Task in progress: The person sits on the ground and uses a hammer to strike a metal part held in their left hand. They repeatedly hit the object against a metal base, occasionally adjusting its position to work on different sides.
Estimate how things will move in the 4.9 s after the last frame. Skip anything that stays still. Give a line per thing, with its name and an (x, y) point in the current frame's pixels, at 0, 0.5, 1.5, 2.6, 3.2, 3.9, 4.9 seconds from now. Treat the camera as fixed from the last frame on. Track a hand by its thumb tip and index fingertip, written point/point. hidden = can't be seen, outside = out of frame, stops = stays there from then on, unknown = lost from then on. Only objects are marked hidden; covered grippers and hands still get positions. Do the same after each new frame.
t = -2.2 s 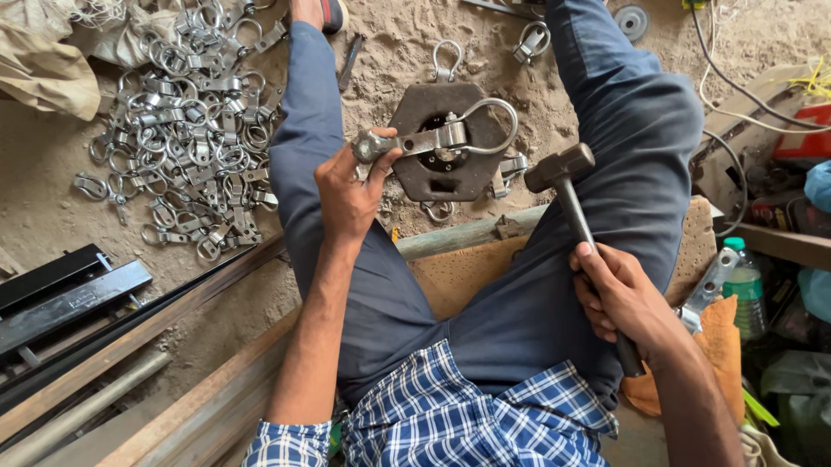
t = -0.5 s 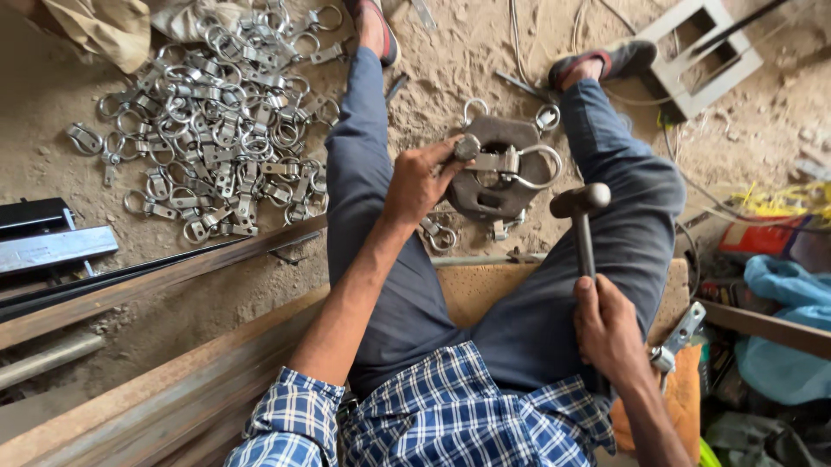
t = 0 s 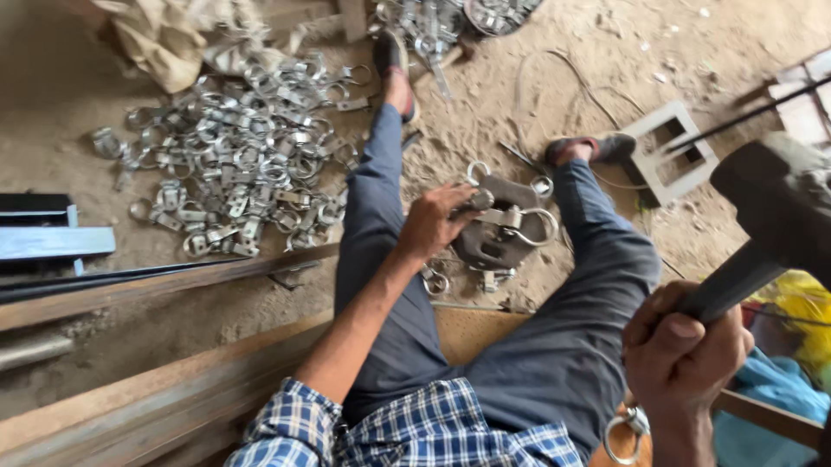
steel-handled hammer: (740, 272) (597, 306) (588, 284) (586, 286) (579, 283) (586, 282) (591, 279)
steel punch with mushroomed head: (474, 204) (460, 195) (457, 207) (453, 207) (438, 201) (445, 207) (460, 204)
steel strap bracket with ring: (512, 219) (512, 206) (514, 206) (512, 205) (509, 203) (520, 194) (520, 199)
left hand: (484, 210)/(480, 190) (474, 203)/(466, 187) (474, 211)/(468, 204) (469, 210)/(465, 197) (459, 204)/(455, 197) (469, 202)/(464, 186) (482, 204)/(477, 190)
right hand: (674, 311)/(658, 305) (600, 342)/(576, 338) (589, 307)/(585, 317) (583, 312)/(580, 311) (573, 306)/(581, 325) (577, 296)/(585, 322) (593, 291)/(581, 316)

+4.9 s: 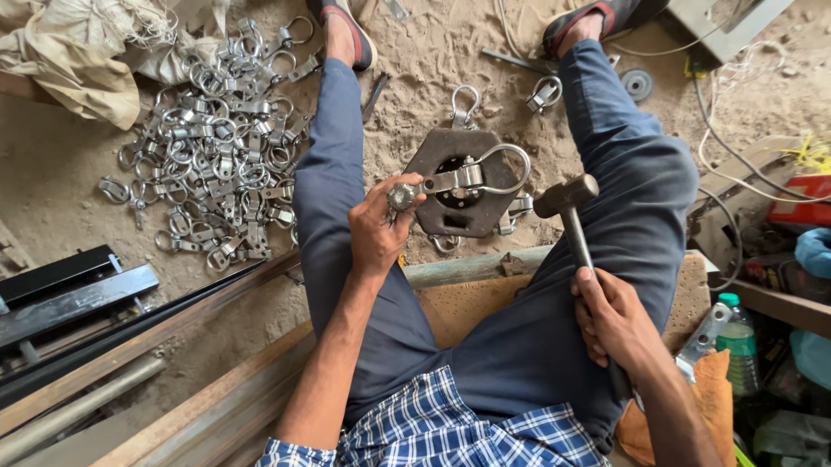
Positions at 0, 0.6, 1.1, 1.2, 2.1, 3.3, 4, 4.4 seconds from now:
steel-handled hammer: (580, 252) (584, 247) (515, 213) (545, 227) (618, 239) (519, 230) (610, 270) (621, 242)
steel punch with mushroomed head: (399, 201) (432, 188) (446, 171) (433, 187) (416, 173) (418, 170) (392, 179) (398, 172)
steel strap bracket with ring: (470, 176) (475, 184) (484, 179) (469, 188) (479, 168) (463, 177) (462, 173) (458, 163)
left hand: (424, 195)/(415, 178) (438, 194)/(427, 170) (445, 192)/(434, 167) (437, 191)/(428, 166) (431, 182)/(424, 164) (428, 185)/(420, 174) (415, 178)/(416, 163) (413, 178)/(409, 166)
right hand: (581, 268)/(573, 296) (568, 296)/(586, 287) (503, 270)/(516, 279) (567, 272)/(562, 300) (637, 265)/(606, 287) (535, 280)/(522, 292) (637, 298)/(596, 317) (654, 266)/(607, 286)

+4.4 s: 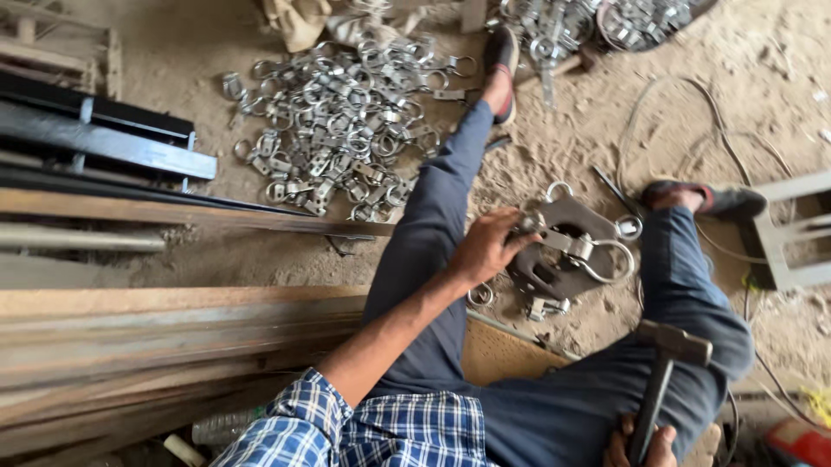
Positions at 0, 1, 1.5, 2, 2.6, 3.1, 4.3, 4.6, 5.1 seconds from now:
steel-handled hammer: (656, 389) (639, 382) (636, 383) (639, 395) (627, 386) outside (650, 393) stops
steel punch with mushroomed head: (525, 226) (543, 239) (508, 238) (508, 234) (529, 240) (540, 249) (469, 181) (527, 131) (654, 259)
steel strap bracket with ring: (580, 248) (573, 250) (579, 250) (588, 255) (580, 257) (575, 264) (549, 231) (557, 223) (534, 244)
left hand: (538, 237)/(533, 227) (542, 255)/(546, 233) (527, 246)/(530, 233) (536, 246)/(537, 233) (538, 252)/(540, 234) (540, 258)/(546, 234) (503, 185)/(494, 191) (554, 151)/(547, 156) (629, 259)/(635, 259)
right hand: (677, 426)/(624, 421) (649, 403)/(617, 405) (644, 420)/(612, 422) (646, 426)/(610, 430) (618, 421)/(597, 435) (664, 352)/(672, 353) (632, 413)/(617, 421) stops

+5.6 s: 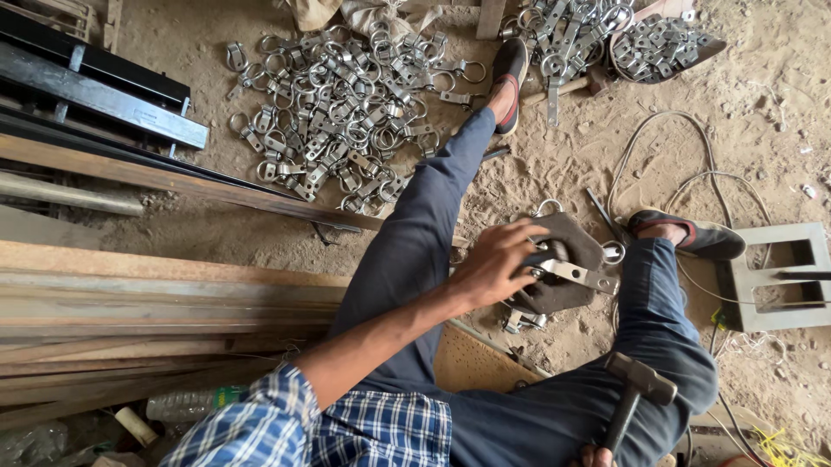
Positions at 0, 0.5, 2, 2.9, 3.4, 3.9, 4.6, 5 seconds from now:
steel-handled hammer: (625, 413) (628, 419) (621, 397) (632, 412) (628, 415) outside (656, 440) (660, 428)
steel punch with mushroomed head: (532, 259) (511, 214) (595, 254) (589, 257) (610, 263) (607, 279) (581, 254) (585, 253)
steel strap bracket with ring: (556, 269) (559, 259) (544, 238) (568, 250) (558, 250) (547, 259) (553, 250) (562, 248)
left hand: (537, 284)/(542, 256) (538, 237)/(534, 218) (606, 279)/(612, 265) (613, 277)/(610, 267) (620, 287)/(616, 274) (613, 296)/(610, 284) (601, 269)/(606, 258) (606, 269)/(606, 259)
right hand: (610, 422)/(593, 423) (615, 452)/(590, 451) (611, 428)/(592, 430) (621, 438)/(594, 446) (623, 441)/(591, 448) outside outside/(606, 465) (659, 461)/(616, 452)

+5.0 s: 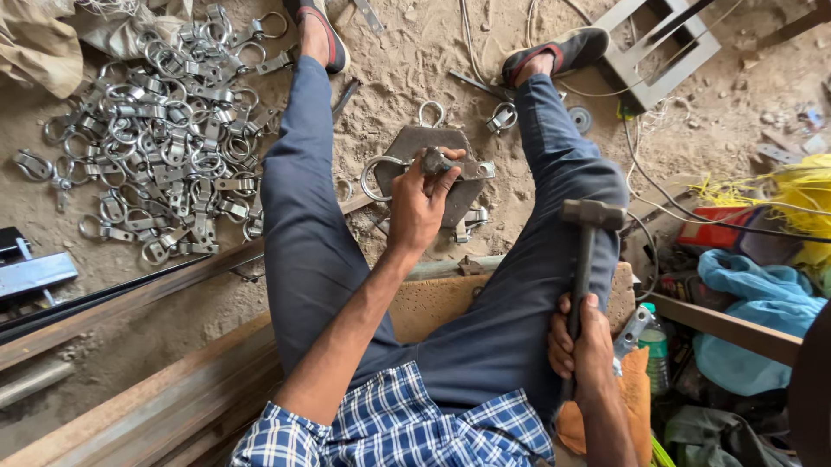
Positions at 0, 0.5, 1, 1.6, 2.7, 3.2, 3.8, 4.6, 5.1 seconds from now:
steel-handled hammer: (584, 267) (578, 266) outside (559, 310) (559, 282) outside (582, 284) (612, 286) (687, 235)
steel punch with mushroomed head: (432, 166) (464, 159) (476, 176) (438, 176) (470, 164) (476, 168) (441, 177) (467, 164) (479, 175)
steel strap bracket with ring: (410, 175) (411, 175) (417, 189) (409, 182) (412, 172) (413, 175) (421, 170) (421, 162) (416, 175)
left hand: (457, 169)/(455, 158) (481, 173)/(472, 160) (491, 185)/(487, 172) (465, 178)/(463, 169) (487, 174)/(480, 159) (493, 176)/(487, 160) (465, 176)/(468, 166) (483, 173)/(480, 155) (493, 184)/(491, 157)
right hand: (596, 295)/(563, 310) (582, 294)/(558, 310) (787, 374)/(700, 342) (563, 351)/(556, 351) (562, 318)/(547, 337) (707, 342)/(674, 340) (582, 320)/(557, 336) (608, 317)/(573, 315) (646, 281)/(622, 278)

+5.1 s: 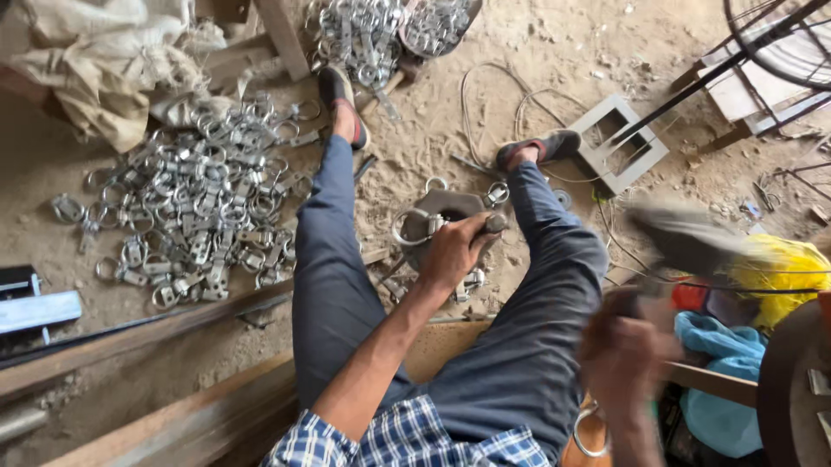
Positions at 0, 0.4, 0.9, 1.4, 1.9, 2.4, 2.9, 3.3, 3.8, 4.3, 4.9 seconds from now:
steel-handled hammer: (656, 279) (538, 272) (588, 306) (582, 297) (560, 289) (534, 269) (568, 323) (566, 313) stops
steel punch with mushroomed head: (488, 227) (474, 246) (459, 206) (474, 202) (494, 217) (494, 229) (463, 266) (473, 297) (447, 345) stops
steel strap bracket with ring: (434, 226) (429, 237) (451, 201) (453, 201) (445, 214) (443, 219) (449, 208) (449, 208) (449, 208) (452, 212) (448, 217)
left hand: (496, 237)/(494, 215) (491, 243)/(485, 220) (478, 212)/(478, 202) (489, 213)/(487, 205) (501, 227)/(501, 211) (501, 236)/(499, 213) (476, 280)/(470, 267) (478, 314)/(468, 304) (433, 265)/(447, 249) (410, 219)/(416, 222) (409, 229)/(416, 221)
right hand: (628, 318)/(608, 316) (545, 300)/(553, 299) (596, 320)/(570, 334) (591, 308)/(568, 324) (567, 310)/(561, 333) (548, 299)/(551, 306) (573, 338)/(554, 356) (573, 326)/(551, 343) stops

